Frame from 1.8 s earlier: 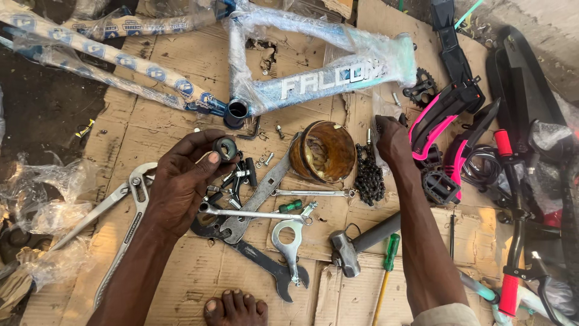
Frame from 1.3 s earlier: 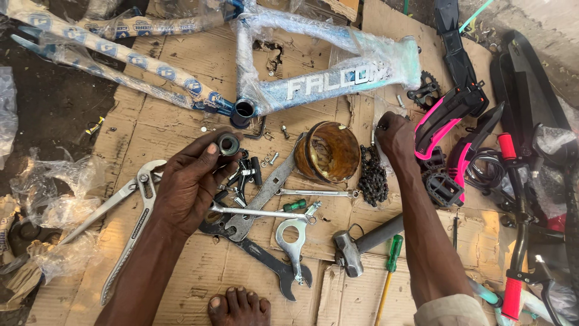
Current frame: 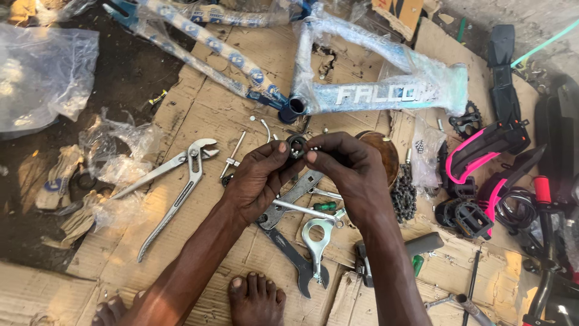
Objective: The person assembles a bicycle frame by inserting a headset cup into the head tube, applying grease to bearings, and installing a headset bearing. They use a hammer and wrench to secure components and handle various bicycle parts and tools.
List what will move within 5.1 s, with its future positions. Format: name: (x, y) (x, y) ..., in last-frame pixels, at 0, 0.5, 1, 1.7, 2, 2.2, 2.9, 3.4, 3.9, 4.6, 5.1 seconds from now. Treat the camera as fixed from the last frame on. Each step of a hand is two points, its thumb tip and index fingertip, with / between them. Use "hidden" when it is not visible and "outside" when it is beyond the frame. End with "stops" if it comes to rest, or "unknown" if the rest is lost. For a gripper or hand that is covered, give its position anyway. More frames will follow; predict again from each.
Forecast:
round black threaded bearing cup: (297, 146) (294, 155) (297, 155) (293, 151) (292, 149) (291, 149) (297, 163) (300, 159) (294, 158) (290, 159) (286, 161)
left hand: (282, 146)/(291, 148) (283, 146)/(293, 153) (286, 150)/(298, 153) (282, 154)/(286, 154) (280, 149)/(284, 151) (278, 147)/(280, 150) (288, 153)/(299, 157) (286, 154)/(298, 158) (283, 153)/(291, 154) stops
right hand: (310, 156)/(309, 147) (306, 164)/(299, 155) (307, 161)/(305, 148) (292, 189)/(289, 157) (295, 189)/(298, 151) (296, 196)/(297, 165) (307, 163)/(298, 153) (317, 168)/(310, 155) (319, 188)/(315, 166) (419, 142)/(416, 143) (428, 146)/(424, 144)

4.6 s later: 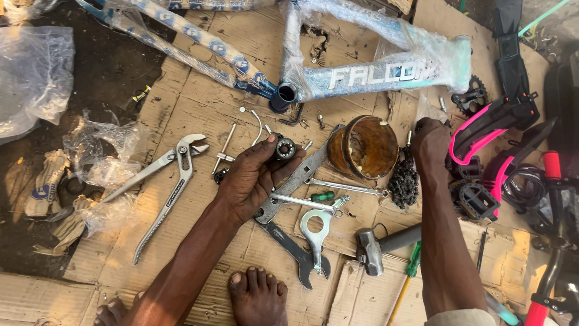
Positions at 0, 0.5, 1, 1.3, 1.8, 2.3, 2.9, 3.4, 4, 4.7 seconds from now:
round black threaded bearing cup: (285, 149) (281, 152) (290, 147) (290, 146) (290, 143) (288, 139) (288, 138) (287, 140) (289, 140) (282, 142)
left hand: (270, 137)/(285, 146) (269, 135)/(286, 146) (275, 137)/(291, 145) (275, 138)/(286, 144) (275, 136)/(285, 141) (272, 137)/(285, 139) (268, 134)/(283, 134) (270, 136)/(284, 138) (274, 142)/(292, 140) (268, 142)/(276, 141)
right hand: (421, 123)/(418, 123) (431, 126)/(427, 124) (336, 149)/(336, 139) (304, 159)/(296, 148) (304, 154)/(301, 131) (302, 173)/(285, 146) (293, 175)/(284, 141) (300, 158)/(309, 125) (311, 163)/(300, 149) (307, 178)/(289, 146)

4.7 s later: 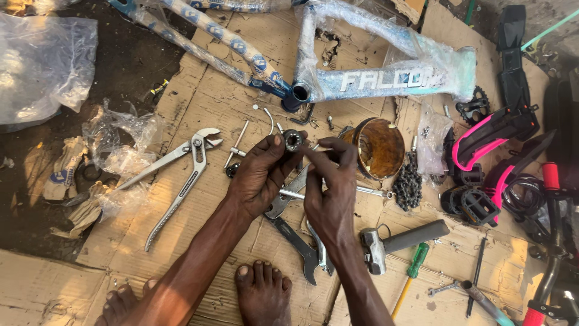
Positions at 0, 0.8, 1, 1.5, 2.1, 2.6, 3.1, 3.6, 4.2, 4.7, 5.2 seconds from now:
round black threaded bearing cup: (292, 140) (291, 143) (292, 142) (290, 140) (276, 132) (259, 125) (255, 121) (239, 115) (256, 118) (250, 113) (242, 112)
silver ring bracket with arms: (315, 235) (315, 235) (315, 235) (315, 235) (315, 235) (315, 235) (315, 235) (315, 235) (331, 226) (319, 239) (322, 239)
left hand: (278, 140)/(286, 140) (278, 132)/(294, 131) (281, 134)/(294, 135) (277, 133)/(291, 129) (268, 126)/(272, 120) (247, 114)/(258, 119) (240, 107)/(255, 118) (223, 100)/(242, 111) (248, 114)/(252, 106) (248, 114)/(248, 102) (237, 109)/(238, 99)
right hand: (316, 176)/(299, 145) (310, 180)/(300, 140) (315, 180)/(294, 148) (295, 184)/(297, 143) (293, 191)/(291, 172) (294, 239)/(296, 230) (449, 195)/(473, 190) (408, 185)/(413, 180) (323, 246)/(304, 215) (332, 240)/(311, 209) (350, 230)/(348, 222)

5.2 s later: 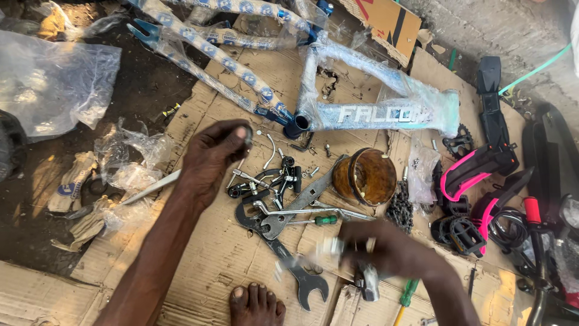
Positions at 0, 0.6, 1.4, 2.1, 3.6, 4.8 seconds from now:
round black threaded bearing cup: (246, 137) (268, 127) (307, 125) (302, 126) (310, 123) (310, 124)
silver ring bracket with arms: (327, 249) (327, 121) (311, 118) (296, 122) (303, 124) (296, 127)
left hand: (242, 134)/(243, 125) (274, 138)/(269, 119) (307, 134)/(295, 91) (305, 144)/(298, 142) (310, 147)/(311, 151) (309, 145)/(310, 148)
right hand: (344, 255)/(342, 247) (329, 137)/(331, 128) (315, 109)/(315, 101) (301, 125)/(302, 116) (322, 126)/(322, 110) (307, 131)/(306, 116)

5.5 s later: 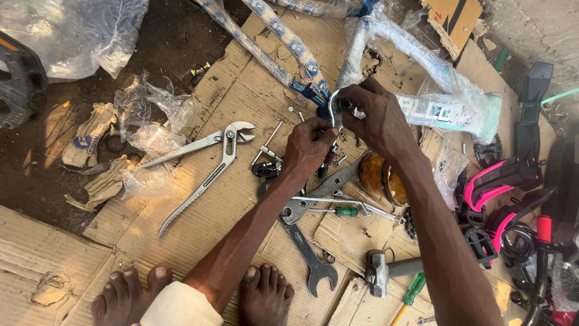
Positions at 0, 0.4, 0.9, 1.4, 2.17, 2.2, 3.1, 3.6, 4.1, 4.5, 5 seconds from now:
left hand: (336, 130)/(335, 132) (335, 128)/(334, 133) (317, 106)/(309, 111) (295, 32)/(243, 9) (297, 21)/(237, 4) (297, 21)/(236, 3) (297, 16)/outside (297, 12)/outside (299, 11)/outside (297, 14)/outside (297, 14)/outside

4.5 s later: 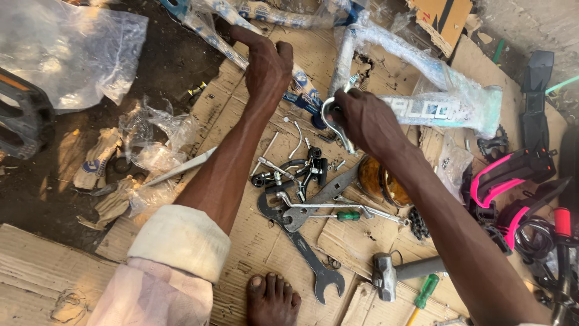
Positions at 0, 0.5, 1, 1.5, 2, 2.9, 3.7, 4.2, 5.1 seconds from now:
silver ring bracket with arms: (331, 114) (330, 113) (331, 115) hidden hidden (338, 108) (344, 84) (336, 110) (336, 110)
flat black wrench with hook end: (301, 245) (301, 245) (301, 245) (301, 245) (301, 245) (301, 245) (301, 245) (296, 241) (402, 217)
left hand: (286, 29)/(218, 17) (287, 29)/(220, 21) (286, 33)/(219, 22) (271, 35)/(276, 47) (254, 53)/(259, 59) (240, 65)/(260, 45) (163, 293)/(154, 282) (278, 287)/(271, 275) (185, 301)/(178, 285)
right hand: (337, 114)/(334, 110) (332, 116)/(329, 106) (331, 113)/(335, 108) (316, 102)/(328, 81) (305, 86)/(310, 92) (318, 128)/(319, 127) (313, 113)/(313, 107) (292, 256)/(303, 238) (387, 188)/(380, 176)

